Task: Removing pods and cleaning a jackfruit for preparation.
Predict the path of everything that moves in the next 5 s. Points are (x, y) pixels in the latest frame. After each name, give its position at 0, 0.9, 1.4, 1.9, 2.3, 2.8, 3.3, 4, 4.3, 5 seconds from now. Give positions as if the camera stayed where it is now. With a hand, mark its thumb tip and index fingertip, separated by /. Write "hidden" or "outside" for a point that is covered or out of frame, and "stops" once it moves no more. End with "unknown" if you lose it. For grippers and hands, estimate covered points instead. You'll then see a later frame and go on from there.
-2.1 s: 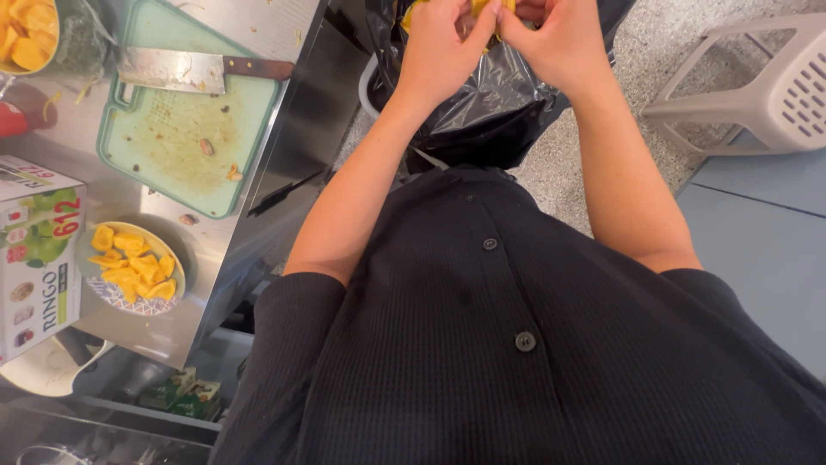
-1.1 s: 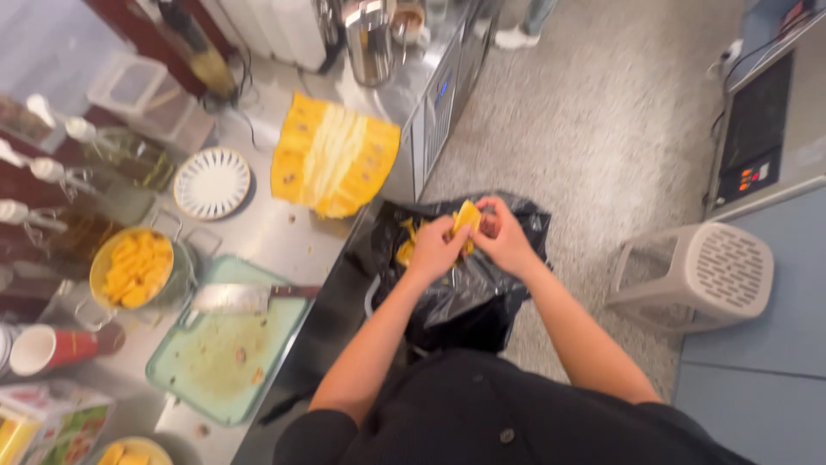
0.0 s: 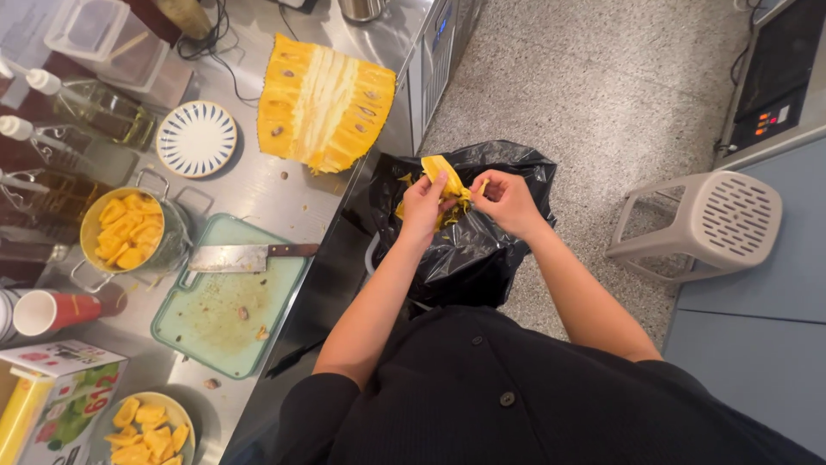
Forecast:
yellow jackfruit pod: (441, 174) (443, 171) (451, 174) (458, 186) (458, 186) (456, 189) (481, 186) (496, 186) (505, 183) (485, 180)
left hand: (441, 173)/(450, 174) (447, 172)/(449, 170) (447, 184)/(453, 180) (438, 180)/(438, 179) (447, 177)/(444, 178) (450, 182)/(451, 175) (439, 173)/(438, 172) (451, 188)/(433, 167) (454, 193)/(435, 168) (472, 197)/(473, 180)
right hand: (471, 196)/(473, 191) (462, 192)/(463, 166) (465, 187)/(460, 173) (469, 189)/(459, 180) (466, 197)/(451, 182) (455, 191)/(451, 173) (484, 180)/(477, 175) (512, 173)/(500, 170) (521, 175)/(498, 168) (490, 182)/(487, 167)

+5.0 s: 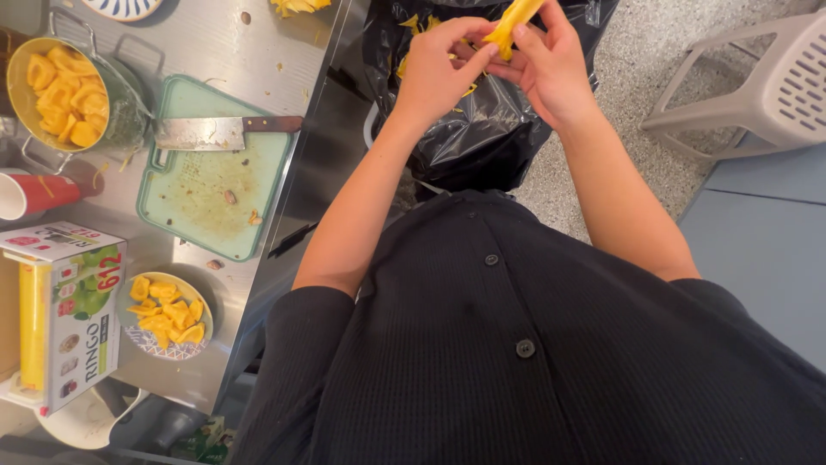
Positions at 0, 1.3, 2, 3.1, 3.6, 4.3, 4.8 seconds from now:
yellow jackfruit pod: (514, 22) (453, 29) hidden hidden hidden hidden hidden
left hand: (495, 49)/(498, 21) (458, 43)/(455, 21) (364, 87)/(361, 64) (240, 221)/(236, 215) (208, 223)/(214, 213) (245, 221)/(239, 211) (176, 326)/(162, 327)
right hand: (521, 26)/(518, 1) (477, 50)/(488, 29) (422, 58)/(416, 40) unknown

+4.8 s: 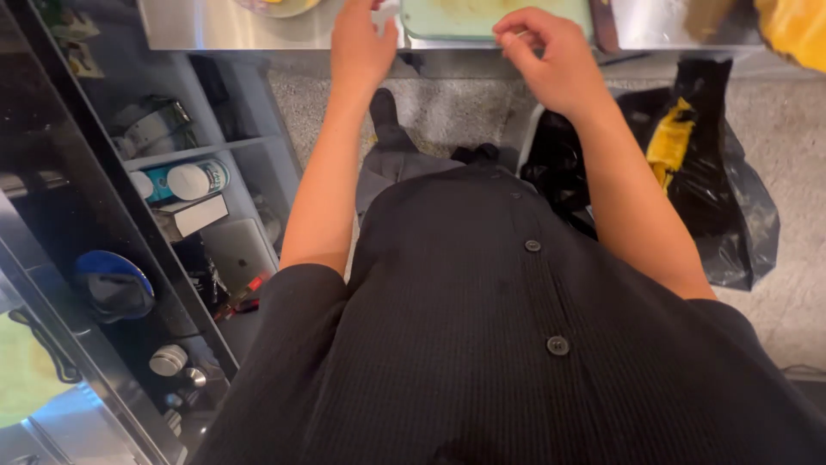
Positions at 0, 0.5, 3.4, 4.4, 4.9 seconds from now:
left hand: (400, 21)/(390, 1) outside unknown
right hand: (505, 41)/(502, 32) outside unknown

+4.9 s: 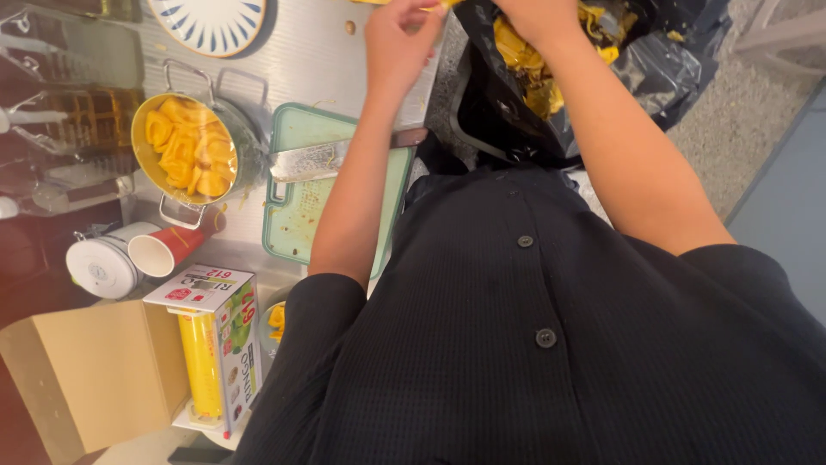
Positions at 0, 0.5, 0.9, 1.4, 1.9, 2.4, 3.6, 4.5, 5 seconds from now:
large cut jackfruit section: outside outside outside outside outside outside outside (619, 64) (428, 257)
small round brown jackfruit seed: (350, 27) (350, 27) (441, 18) hidden hidden hidden hidden hidden hidden
left hand: (441, 8)/(438, 3) (587, 62)/(566, 59) (500, 21)/(490, 8) (505, 18)/(504, 16) (572, 56)/(575, 46) outside outside (528, 99)/(498, 75) (379, 346)/(377, 276)

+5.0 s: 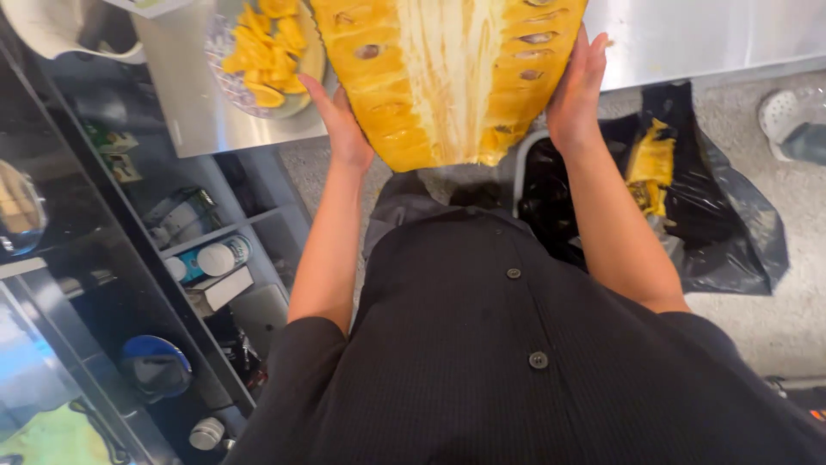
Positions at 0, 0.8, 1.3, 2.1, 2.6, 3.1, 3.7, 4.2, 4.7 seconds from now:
large cut jackfruit section: (449, 71) outside outside outside (362, 7) (372, 12) (363, 8) outside outside
cleaver with wooden handle: (554, 91) (554, 91) (506, 9) (522, 12) outside outside outside outside outside
left hand: (305, 83)/(373, 57) (278, 11)/outside outside outside outside outside outside outside outside
right hand: (610, 42)/(558, 4) outside outside (538, 67)/(552, 61) outside outside outside outside (401, 8)/outside

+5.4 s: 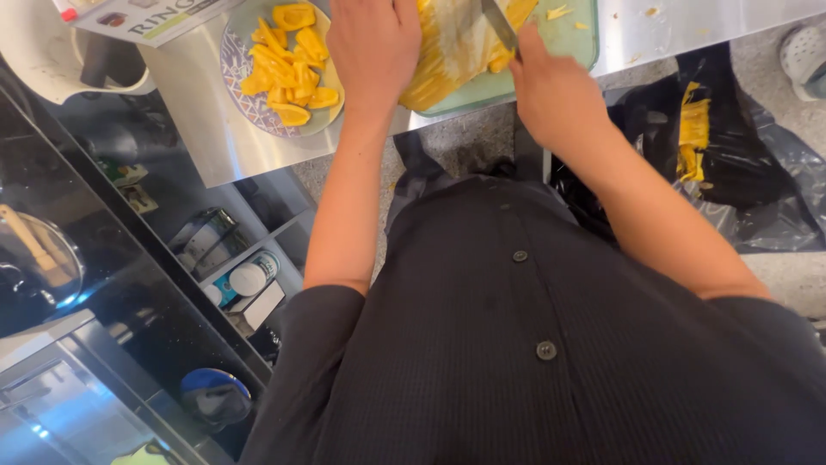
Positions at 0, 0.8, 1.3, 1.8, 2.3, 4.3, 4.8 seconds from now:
large cut jackfruit section: (458, 41) (460, 46) (462, 48) (457, 51) (465, 51) (437, 44) (418, 49)
cleaver with wooden handle: (499, 26) (501, 42) (500, 33) (489, 30) (505, 57) (497, 36) (497, 38)
right hand: (511, 64)/(525, 39) (513, 77)/(525, 45) (510, 72)/(524, 48) (498, 62)/(513, 48) (516, 91)/(529, 73) (517, 79)/(529, 61) (524, 84)/(536, 62)

